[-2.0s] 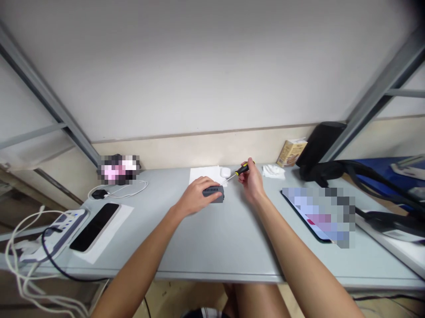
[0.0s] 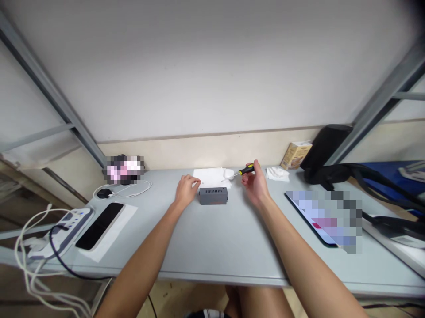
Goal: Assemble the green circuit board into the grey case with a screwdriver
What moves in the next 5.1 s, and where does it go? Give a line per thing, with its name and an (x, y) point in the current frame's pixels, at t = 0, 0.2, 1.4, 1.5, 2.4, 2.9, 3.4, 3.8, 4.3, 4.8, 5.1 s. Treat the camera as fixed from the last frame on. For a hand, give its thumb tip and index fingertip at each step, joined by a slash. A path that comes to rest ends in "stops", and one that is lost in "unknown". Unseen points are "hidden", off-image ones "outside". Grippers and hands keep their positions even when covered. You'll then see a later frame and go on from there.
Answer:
black and yellow screwdriver: (242, 171) (241, 172) (244, 172) (242, 173) (219, 193) (220, 192) (226, 186) (230, 181) (236, 189) (239, 191) (240, 192)
left hand: (199, 181)/(200, 182) (200, 183)/(201, 183) (214, 191)/(218, 192) (213, 190)/(217, 192) (210, 195)/(214, 195) (211, 193)/(213, 190) (212, 200)/(214, 199) (211, 196)/(209, 199) (218, 194)/(217, 198) stops
right hand: (254, 158)/(248, 167) (254, 158)/(248, 167) (256, 158)/(251, 167) (253, 159)/(249, 167) (213, 196)/(213, 198) (213, 193)/(214, 196) (229, 176)/(227, 181) (239, 168)/(237, 175) (230, 181)/(235, 188) (235, 183)/(237, 188) (237, 181)/(238, 186)

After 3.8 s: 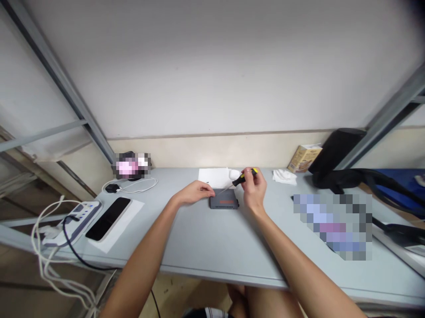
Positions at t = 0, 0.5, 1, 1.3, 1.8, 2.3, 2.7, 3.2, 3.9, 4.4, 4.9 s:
black and yellow screwdriver: (237, 181) (243, 188) (246, 191) stops
left hand: (217, 195)/(215, 198) (224, 193)/(223, 197) (223, 193)/(222, 197) (224, 193)/(222, 197) (223, 193)/(222, 197) (223, 193)/(222, 197) (224, 193)/(222, 197) (224, 194)/(222, 197) (227, 195)/(223, 198) stops
right hand: (247, 168)/(244, 175) (237, 181)/(242, 187) (243, 183)/(244, 188) stops

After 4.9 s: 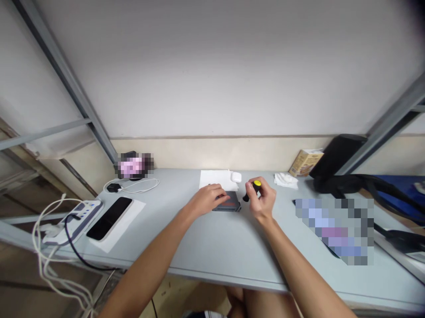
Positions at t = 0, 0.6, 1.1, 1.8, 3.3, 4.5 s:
left hand: (230, 197)/(225, 201) (229, 198)/(225, 201) (230, 199)/(226, 201) (230, 200)/(227, 202) (214, 185)/(215, 186) (234, 205)/(238, 198)
right hand: (247, 183)/(248, 189) (247, 183)/(248, 189) (245, 184)/(247, 190) (244, 183)/(245, 190) (246, 181)/(248, 188) (257, 188)/(258, 191)

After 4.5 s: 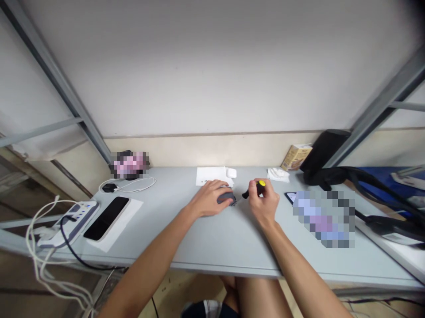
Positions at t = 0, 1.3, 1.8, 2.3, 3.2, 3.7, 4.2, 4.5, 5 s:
black and yellow screwdriver: (249, 192) (250, 192) (253, 190) (261, 188) (248, 181) (247, 181) (246, 181) (247, 181) (244, 184)
left hand: (230, 200)/(233, 193) (228, 205)/(237, 200) (231, 206)/(237, 202) (218, 186)/(220, 189) (221, 189)/(223, 190) (201, 181)/(202, 181) (201, 181)/(203, 181) (200, 179)/(203, 179) (212, 208)/(221, 190)
right hand: (250, 182)/(251, 185) (253, 181)/(253, 185) (260, 178)/(258, 184) (272, 175)/(269, 187) (257, 172)/(253, 177) (257, 172)/(252, 177) (258, 172)/(252, 177) (258, 172)/(252, 177) (258, 173)/(252, 180)

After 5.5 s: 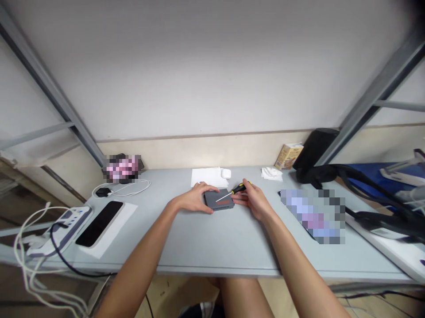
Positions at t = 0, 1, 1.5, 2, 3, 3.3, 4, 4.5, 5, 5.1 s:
black and yellow screwdriver: (234, 191) (221, 182) (229, 186) (223, 180) (225, 190) (223, 189) (227, 191) (230, 190) (225, 189) (221, 187)
grey case cover with red lettering: (219, 200) (222, 198) (233, 197) (236, 189) stops
left hand: (212, 214)/(220, 193) (221, 214)/(225, 191) (218, 214)/(218, 184) (211, 214)/(212, 184) (212, 214)/(215, 192) stops
right hand: (241, 179)/(239, 186) (227, 167)/(226, 174) (231, 169)/(230, 176) (226, 167)/(226, 174) (220, 187)/(221, 190) (222, 183)/(221, 187) (223, 184)/(224, 188) (225, 185)/(226, 189) (221, 185)/(222, 189) (217, 184)/(218, 188)

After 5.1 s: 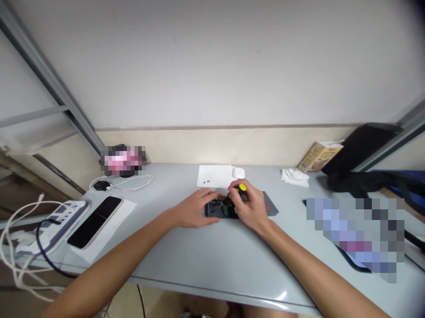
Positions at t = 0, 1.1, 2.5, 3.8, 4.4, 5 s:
black and yellow screwdriver: (234, 193) (244, 182) (255, 173) (238, 224) (251, 195) (246, 195)
grey case cover with red lettering: (265, 205) (265, 205) (265, 205) (265, 205) (252, 205) (246, 204)
green circuit board: (226, 207) (226, 207) (226, 207) (228, 231) stops
small black screw: hidden hidden (228, 187) (222, 180) stops
left hand: (218, 222)/(225, 198) (213, 199)/(211, 206) (229, 188)/(225, 189) (210, 218)/(212, 179) (217, 219)/(225, 202) (222, 214)/(223, 211)
right hand: (229, 189)/(230, 192) (253, 167)/(249, 175) (269, 158)/(262, 167) (237, 245)/(222, 220) (247, 206)/(239, 193) (237, 203)/(233, 194)

